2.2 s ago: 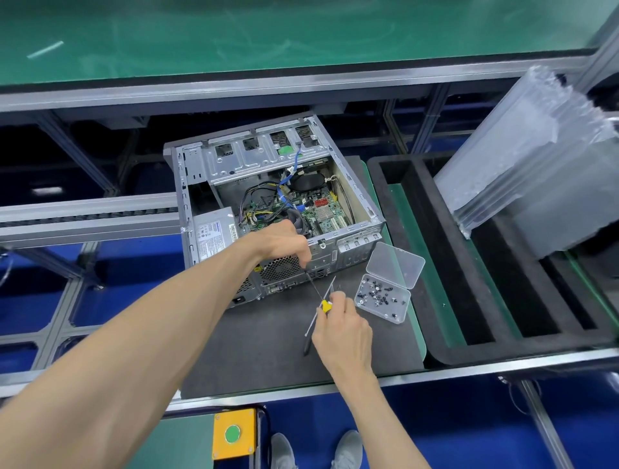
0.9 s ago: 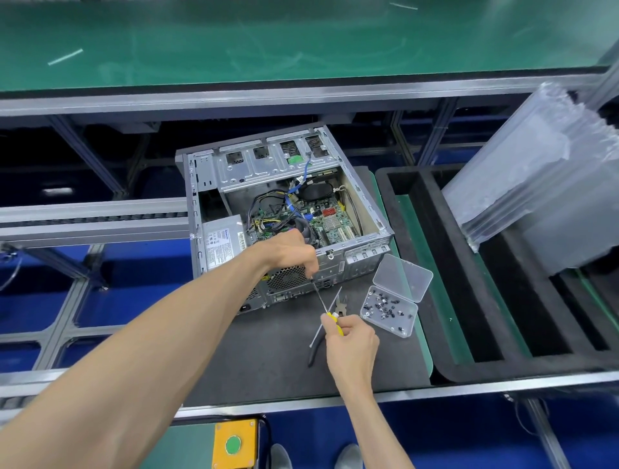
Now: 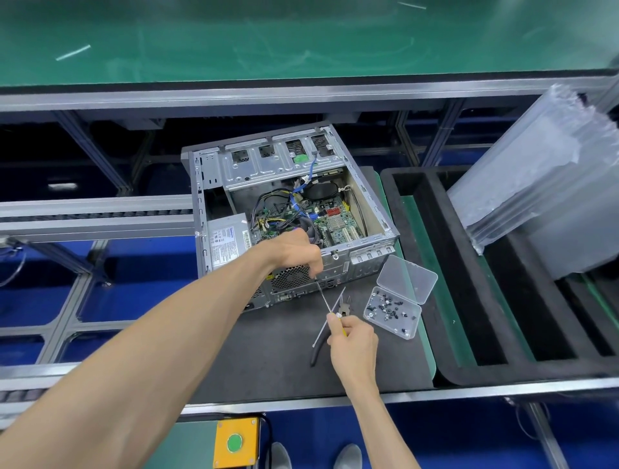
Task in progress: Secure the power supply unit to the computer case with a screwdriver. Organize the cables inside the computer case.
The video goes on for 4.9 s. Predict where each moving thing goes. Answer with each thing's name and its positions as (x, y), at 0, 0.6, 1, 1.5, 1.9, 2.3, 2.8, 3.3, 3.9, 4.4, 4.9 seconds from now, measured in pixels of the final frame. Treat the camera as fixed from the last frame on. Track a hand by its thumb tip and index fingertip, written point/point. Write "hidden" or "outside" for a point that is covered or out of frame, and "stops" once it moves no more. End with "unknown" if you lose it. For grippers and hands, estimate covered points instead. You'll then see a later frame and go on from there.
yellow and black screwdriver: (332, 315) (335, 314) (339, 312) (303, 314) (308, 301) stops
left hand: (317, 275)/(303, 260) (317, 275)/(304, 265) (314, 275)/(301, 259) (314, 276)/(301, 261) (315, 274)/(302, 263) (335, 248)/(305, 264) (303, 249)/(314, 258) (313, 246)/(319, 247) (310, 241)/(313, 248) (312, 237)/(316, 245) (296, 226)/(299, 222)
right hand: (332, 313)/(330, 332) (330, 315)/(333, 326) (337, 311)/(336, 328) (314, 305)/(300, 300) (341, 259)/(335, 259) (335, 229)/(327, 232) (336, 244)/(328, 251) (331, 239)/(321, 242) (332, 234)/(322, 239) (323, 243)/(323, 241) (330, 249)/(328, 247)

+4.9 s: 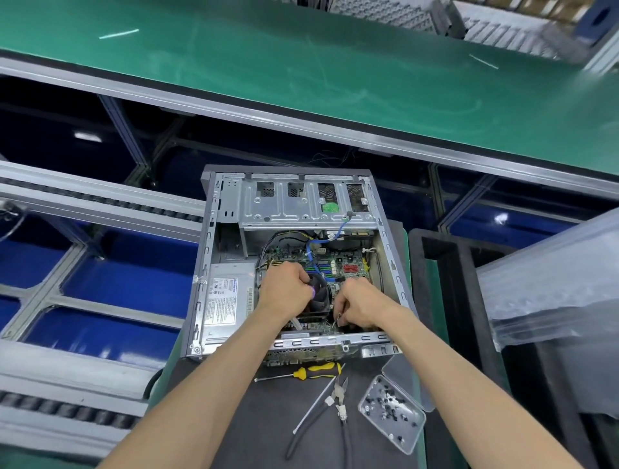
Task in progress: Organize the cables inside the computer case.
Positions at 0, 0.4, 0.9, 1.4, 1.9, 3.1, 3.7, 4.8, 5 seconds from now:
blue and black cable bundle: (310, 253) (310, 253) (310, 253) (310, 253) (310, 253) (322, 257) (332, 244) (347, 239) (352, 237)
left hand: (309, 289)/(313, 286) (306, 288)/(310, 287) (307, 286)/(310, 281) (306, 286)/(310, 281) (305, 286)/(311, 280) (310, 255)/(316, 254) (314, 265)/(317, 236) (321, 224)/(312, 234) (325, 228)/(319, 240)
right hand: (340, 320)/(337, 318) (341, 325)/(338, 323) (340, 327)/(337, 323) (346, 321)/(337, 321) (345, 323)/(336, 325) (341, 288)/(324, 250) (361, 241)/(358, 238) (356, 280)/(358, 232) (363, 261)/(363, 230)

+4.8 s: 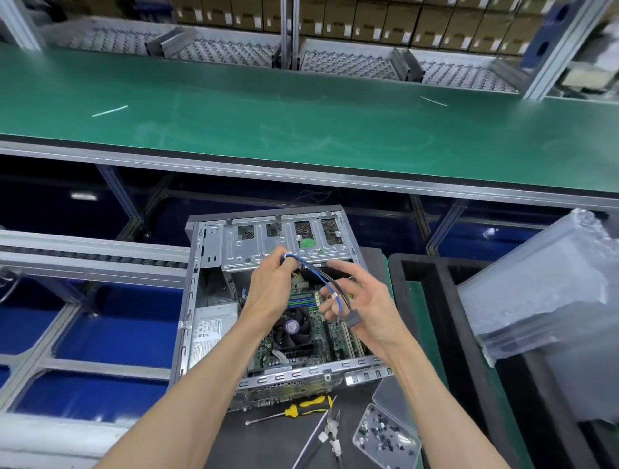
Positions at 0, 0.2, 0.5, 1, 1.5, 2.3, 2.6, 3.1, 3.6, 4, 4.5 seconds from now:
blue and black cable bundle: (317, 272) (323, 269) (328, 283) (333, 298) (364, 280) (336, 331) (327, 339) (335, 349) (321, 341) (323, 333) (321, 333)
left hand: (292, 260)/(285, 270) (298, 263)/(293, 275) (315, 285)/(311, 295) (325, 320)/(329, 311) (308, 309)/(301, 308) (289, 304)/(285, 310) (298, 294)/(322, 272) (331, 273)/(334, 273) (327, 278)/(330, 271) (331, 276)/(334, 272) (325, 263)/(314, 273)
right hand: (327, 309)/(325, 264) (332, 291)/(329, 262) (347, 264)/(333, 281) (363, 236)/(350, 287) (447, 230)/(419, 259) (353, 260)/(360, 272) (347, 267)/(333, 285) (334, 282)/(326, 290) (336, 275)/(330, 275) (335, 277)/(325, 279) (336, 275)/(331, 276)

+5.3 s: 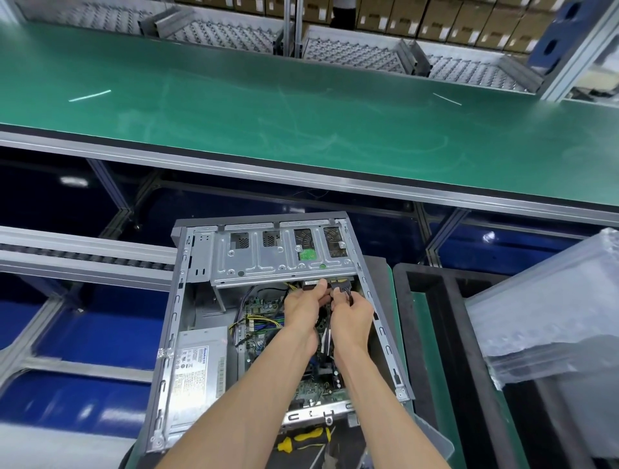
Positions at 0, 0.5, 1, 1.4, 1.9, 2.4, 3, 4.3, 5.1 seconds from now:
blue and black cable bundle: (322, 356) (322, 357) (322, 364) (322, 366) (317, 361) (326, 355) (327, 334) (324, 336) (332, 341)
left hand: (328, 281)/(321, 287) (326, 283)/(323, 289) (345, 288)/(347, 285) (342, 294)/(347, 282) (341, 289)/(347, 287) (344, 296)/(347, 297) (340, 284)/(335, 294) (324, 287)/(325, 277) (332, 355)/(301, 363)
right hand: (339, 291)/(329, 300) (338, 294)/(330, 297) (347, 294)/(333, 287) (350, 297)/(340, 285) (348, 296)/(345, 286) (351, 288)/(338, 283) (346, 293)/(336, 290) (341, 287)/(336, 289) (321, 330)/(319, 336)

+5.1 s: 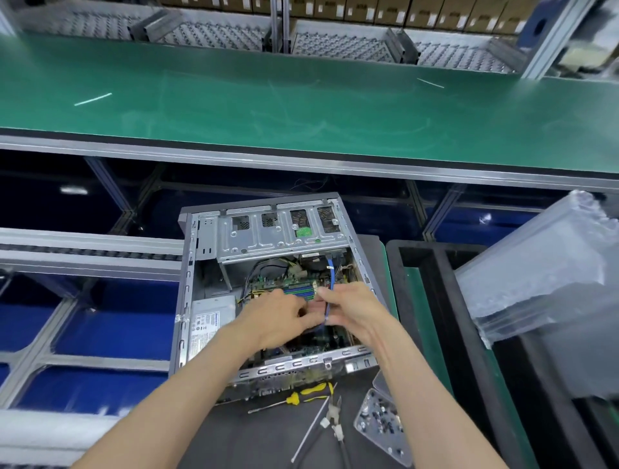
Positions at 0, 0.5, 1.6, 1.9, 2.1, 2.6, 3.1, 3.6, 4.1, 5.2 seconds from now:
white zip tie: (310, 428) (310, 428) (310, 428) (313, 421) (313, 422) (298, 392) (351, 274) (338, 293) (321, 291) (321, 286)
blue and black cable bundle: (328, 302) (321, 292) (319, 295) (320, 295) (320, 295) (321, 295) (318, 292) (316, 287) (313, 288) (318, 282)
left hand: (327, 310)/(302, 322) (312, 303)/(312, 318) (313, 301)/(315, 322) (312, 302)/(316, 321) (313, 301)/(316, 320) (314, 303)/(317, 321) (311, 299)/(317, 313) (303, 295)/(314, 302) (303, 290)/(309, 281) (307, 289)/(313, 275)
right hand: (318, 293)/(317, 300) (329, 300)/(327, 307) (313, 414)/(303, 417) (320, 416)/(311, 423) (312, 418)/(307, 415) (322, 416)/(307, 404) (340, 315)/(339, 313) (353, 304)/(351, 304) (322, 298)/(318, 303) (311, 287)/(312, 289)

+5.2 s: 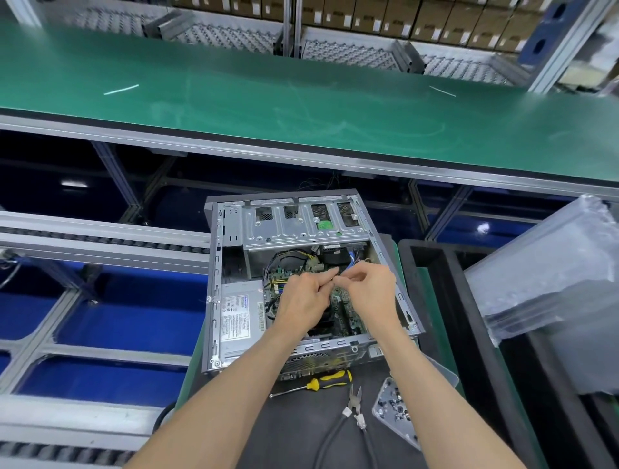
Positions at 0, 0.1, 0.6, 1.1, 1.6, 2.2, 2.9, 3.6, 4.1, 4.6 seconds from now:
black-handled cutting pliers: (353, 423) (353, 423) (353, 423) (353, 423) (353, 423) (368, 414) (367, 313) (368, 302) (359, 300) (355, 295)
white zip tie: (336, 279) (339, 278) (347, 272) (356, 286) (359, 284) (344, 277) (330, 261) stops
blue and black cable bundle: (342, 271) (344, 269) (340, 276) (345, 276) (343, 281) (344, 277) (338, 283) (343, 277) stops
left hand: (332, 277)/(337, 265) (337, 278)/(340, 267) (334, 278)/(335, 273) (341, 281)/(338, 276) (340, 284)/(337, 295) (339, 282)/(335, 292) (328, 268)/(329, 280) stops
right hand: (336, 275)/(338, 277) (340, 277)/(336, 277) (361, 261)/(355, 266) (365, 295)/(366, 298) (365, 411)/(371, 407) (394, 416)/(387, 401) (337, 312)/(388, 306) (349, 296)/(381, 306) (348, 305)/(371, 308) (361, 303)/(366, 293)

